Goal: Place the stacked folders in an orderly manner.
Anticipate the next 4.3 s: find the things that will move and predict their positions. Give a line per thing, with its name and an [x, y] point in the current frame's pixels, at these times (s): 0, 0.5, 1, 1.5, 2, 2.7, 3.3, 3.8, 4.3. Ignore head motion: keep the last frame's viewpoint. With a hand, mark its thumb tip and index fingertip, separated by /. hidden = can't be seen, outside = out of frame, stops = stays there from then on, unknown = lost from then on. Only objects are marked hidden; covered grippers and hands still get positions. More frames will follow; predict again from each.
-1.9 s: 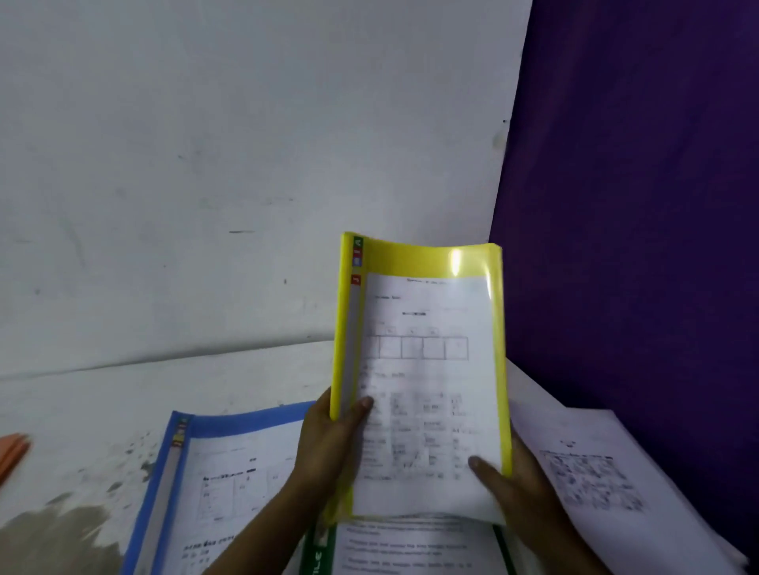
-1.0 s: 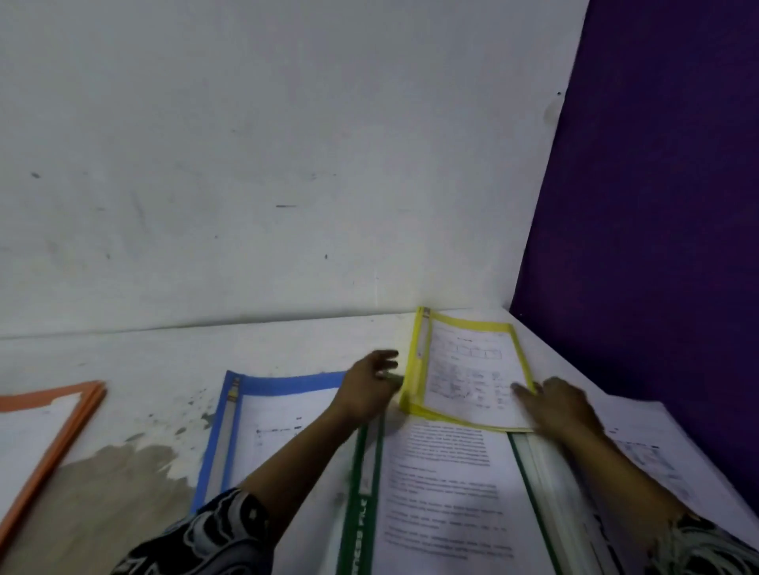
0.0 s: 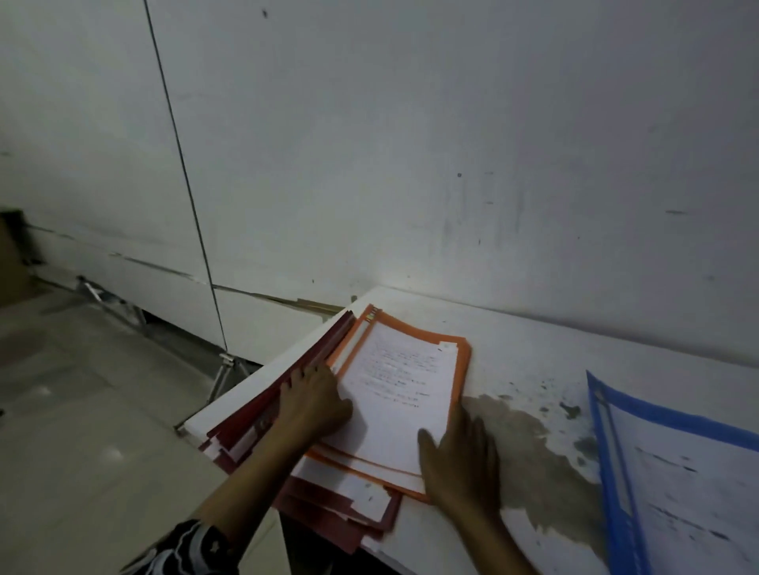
orange folder stack: [389, 401] [406, 398] [437, 377] [432, 305] [466, 350] [447, 420] [423, 387] [426, 388] [474, 324]
maroon folder stack: [308, 474] [308, 474] [308, 474] [308, 474] [308, 474] [331, 416] [331, 312] [355, 286] [444, 140]
left hand: [350, 401]/[328, 370] [372, 393]/[350, 367] [393, 370]/[398, 343] [381, 357]/[372, 325] [394, 348]/[385, 340] [331, 393]/[322, 384] [344, 351]/[353, 344] [354, 345]/[349, 312] [408, 337]/[388, 288]
right hand: [420, 424]/[454, 405] [422, 426]/[469, 395] [430, 430]/[483, 385] [501, 378]/[511, 363] [510, 383]/[512, 375] [495, 430]/[498, 414] [483, 380]/[476, 365] [488, 382]/[481, 372] [523, 318]/[570, 285]

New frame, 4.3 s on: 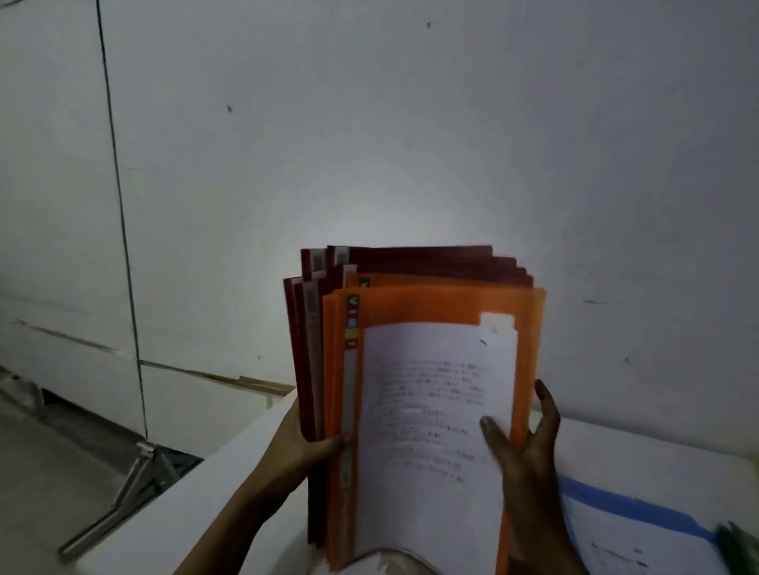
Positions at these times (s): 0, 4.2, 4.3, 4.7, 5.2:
orange folder stack: [429, 427] [446, 418] [443, 417] [429, 427] [414, 447]
maroon folder stack: [397, 263] [440, 284] [435, 284] [339, 429] [356, 468]
left hand: [363, 443]/[341, 382] [333, 330]/[356, 325] [325, 338]/[352, 334] [328, 368]/[360, 405] [355, 405]/[338, 424]
right hand: [475, 416]/[514, 380] [474, 407]/[480, 403] [477, 403]/[480, 400] [439, 383]/[445, 373] [409, 422]/[409, 410]

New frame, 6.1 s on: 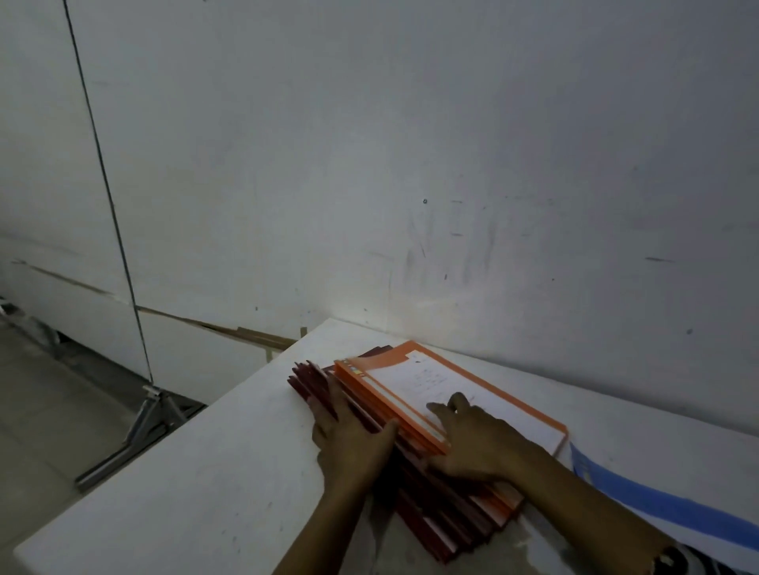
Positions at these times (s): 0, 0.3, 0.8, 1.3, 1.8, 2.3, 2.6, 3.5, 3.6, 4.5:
orange folder stack: [445, 397] [456, 395] [422, 363] [441, 374] [461, 366] [453, 371] [422, 363] [437, 370] [435, 364] [434, 348]
maroon folder stack: [409, 474] [399, 460] [413, 446] [420, 431] [413, 392] [445, 420] [419, 412] [428, 416] [432, 412] [420, 367]
left hand: [399, 411]/[326, 378] [369, 425]/[356, 396] [406, 477]/[360, 389] [449, 436]/[379, 392] [466, 402]/[416, 392] [357, 352]/[348, 355] [338, 337]/[326, 351] [378, 392]/[353, 341] [381, 387]/[352, 337] [360, 334]/[384, 346]
right hand: [418, 458]/[427, 398] [431, 458]/[425, 392] [453, 410]/[444, 380] [421, 419]/[427, 384] [463, 451]/[463, 380] [519, 410]/[529, 414] [496, 394]/[507, 400] [497, 445]/[534, 414] [501, 438]/[538, 411] [458, 400]/[463, 346]

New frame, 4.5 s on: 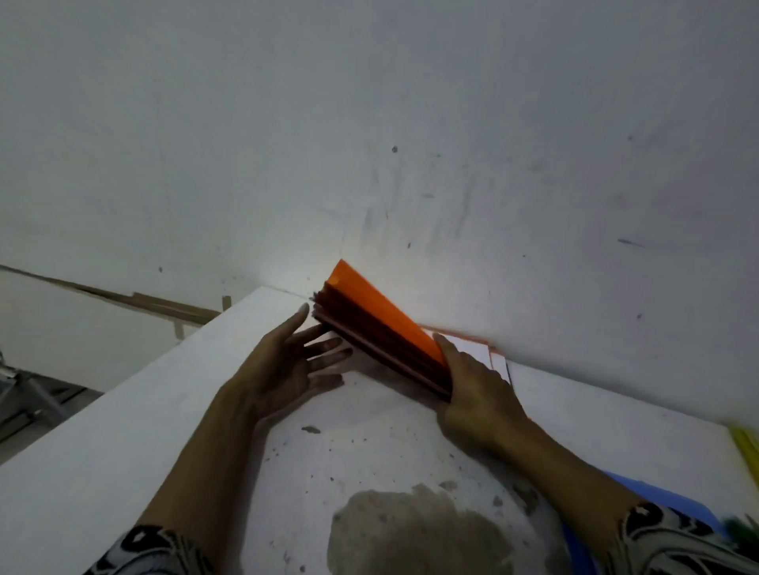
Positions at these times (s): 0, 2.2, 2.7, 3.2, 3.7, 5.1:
orange folder stack: [403, 330] [418, 287] [714, 549] outside outside [684, 485]
maroon folder stack: [385, 352] [406, 342] [683, 323] outside outside [450, 432]
left hand: [313, 311]/[341, 326] [376, 323]/[382, 319] [572, 343]/[560, 324] outside outside [384, 451]/[333, 350]
right hand: [429, 391]/[438, 328] [454, 363]/[430, 290] outside outside outside [571, 502]/[508, 385]

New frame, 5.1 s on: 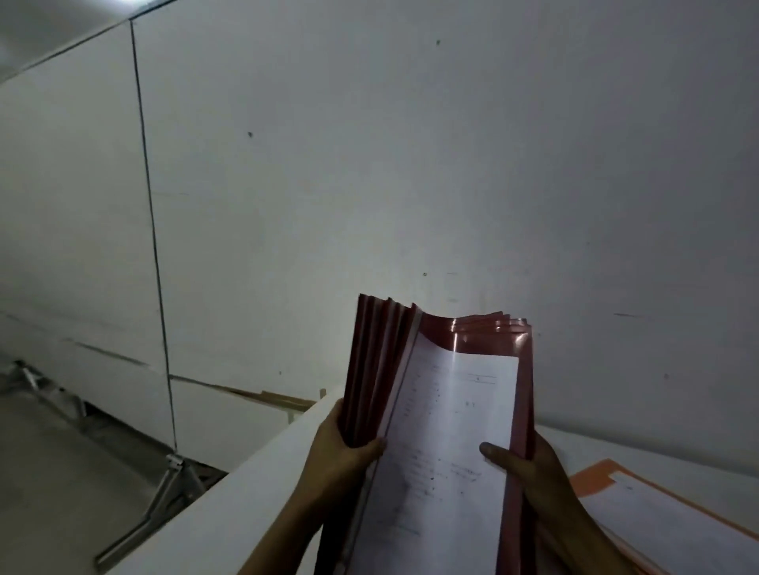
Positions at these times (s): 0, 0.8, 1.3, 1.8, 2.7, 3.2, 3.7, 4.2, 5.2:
maroon folder stack: [433, 439] [438, 408] [451, 413] [465, 419] [430, 417] [424, 438] [420, 419] stops
left hand: [397, 446]/[373, 398] [369, 392]/[335, 365] unknown
right hand: [480, 461]/[480, 419] [516, 395]/[499, 371] unknown

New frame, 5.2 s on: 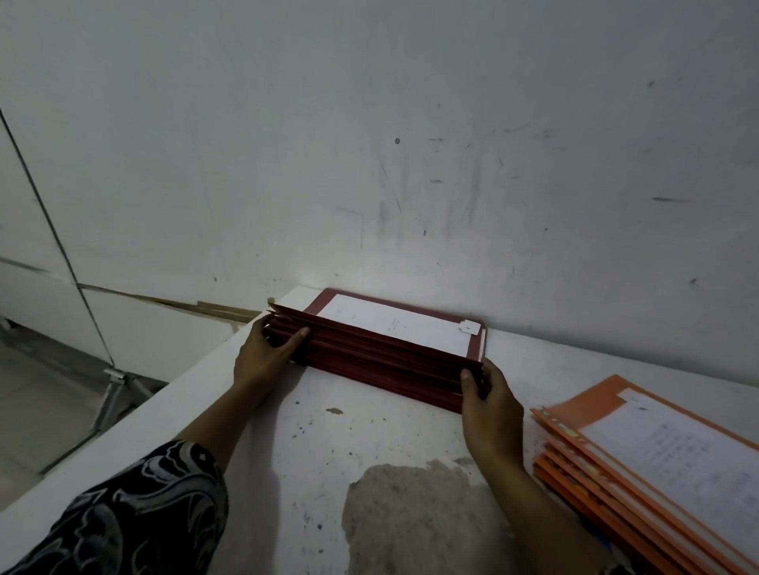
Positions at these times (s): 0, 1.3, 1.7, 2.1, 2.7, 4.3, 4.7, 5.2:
orange folder stack: [664, 474] outside outside outside [680, 472] [698, 537] [657, 445] hidden
maroon folder stack: [382, 344] [395, 363] stops
blue folder stack: hidden outside outside outside [682, 438] outside hidden hidden
left hand: [312, 326]/[281, 314] [497, 486]/[475, 479] outside outside outside/[663, 410] outside/[508, 390] [524, 412]/[486, 352] unknown
right hand: [467, 370]/[473, 358] outside/[671, 495] outside/[752, 552] outside outside/[736, 499] outside outside unknown

